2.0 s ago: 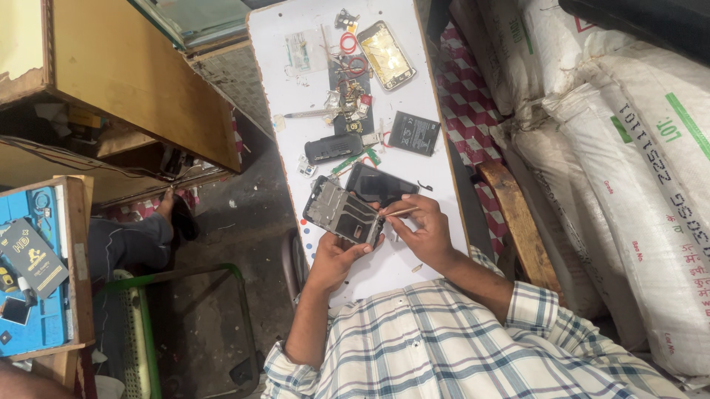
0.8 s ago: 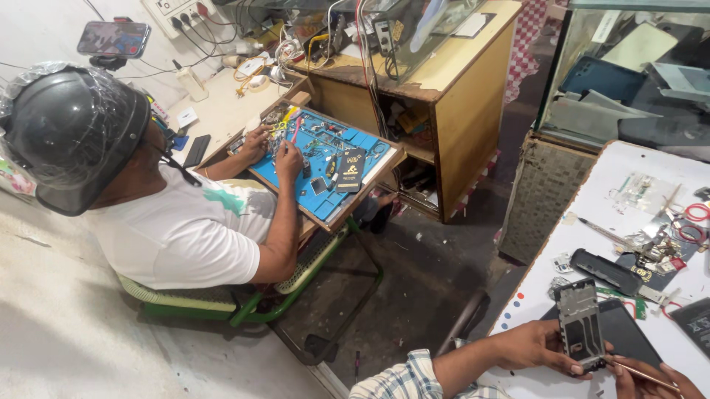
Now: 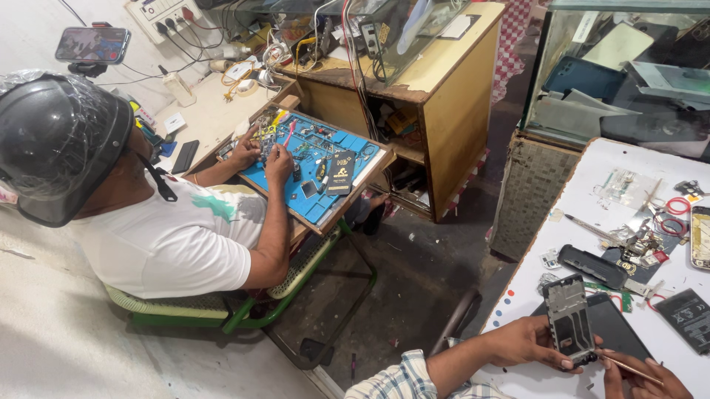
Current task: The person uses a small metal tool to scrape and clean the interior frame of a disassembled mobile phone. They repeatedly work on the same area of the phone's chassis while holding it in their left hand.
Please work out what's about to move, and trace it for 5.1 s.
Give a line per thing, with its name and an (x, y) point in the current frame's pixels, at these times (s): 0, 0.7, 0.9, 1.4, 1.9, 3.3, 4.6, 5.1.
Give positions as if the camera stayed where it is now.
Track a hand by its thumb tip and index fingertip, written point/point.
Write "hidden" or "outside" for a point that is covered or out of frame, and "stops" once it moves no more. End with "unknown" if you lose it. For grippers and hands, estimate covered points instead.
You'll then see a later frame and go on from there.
thin metal scraping tool: (631, 369) (631, 371) (629, 379) (646, 393) (654, 391) (653, 390) stops
left hand: (568, 364)/(582, 339) (566, 361)/(581, 337) (565, 373)/(585, 342) (576, 373)/(594, 353) (576, 372)/(588, 363) (578, 370)/(585, 362) (580, 371)/(592, 364) (581, 370)/(593, 364)
right hand: (605, 354)/(607, 359) (607, 359)/(652, 361) (607, 374)/(653, 374) (622, 386)/(673, 385) (631, 386)/(683, 388) (629, 386)/(678, 383) (629, 387)/(678, 383) (626, 384)/(670, 378)

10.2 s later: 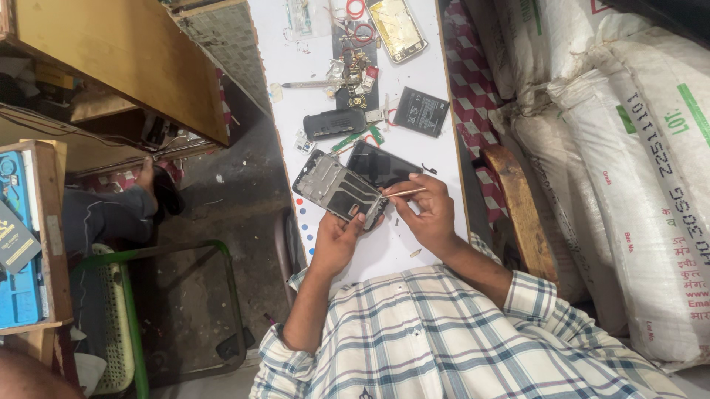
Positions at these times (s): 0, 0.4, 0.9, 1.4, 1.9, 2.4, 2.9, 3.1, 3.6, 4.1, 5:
left hand: (364, 215)/(369, 202) (364, 214)/(370, 202) (363, 214)/(367, 201) (363, 214)/(369, 201) (361, 216)/(365, 203) (358, 211)/(355, 194) (356, 211)/(359, 193) (355, 212)/(358, 193) (354, 211)/(353, 192) (354, 210)/(358, 195) (363, 218)/(363, 202)
right hand: (395, 200)/(411, 175) (395, 201)/(410, 174) (393, 202)/(408, 176) (391, 203)/(407, 176) (391, 202)/(406, 176) (383, 202)/(397, 174) (381, 202)/(394, 173) (383, 202)/(397, 172) (381, 202)/(393, 174) (379, 203)/(391, 176) (393, 206)/(410, 182)

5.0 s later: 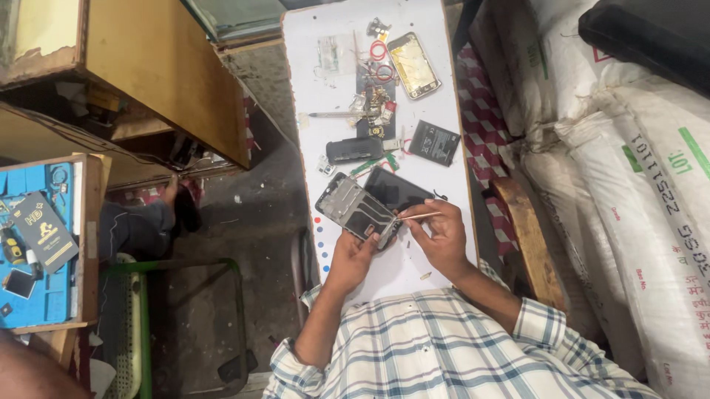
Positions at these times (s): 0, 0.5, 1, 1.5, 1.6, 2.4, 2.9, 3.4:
right hand: (409, 223)/(426, 200) (408, 227)/(425, 204) (400, 221)/(413, 198) (396, 222)/(410, 197) (396, 223)/(410, 198) (396, 224)/(410, 196) (397, 224)/(411, 198) (400, 222)/(415, 199)

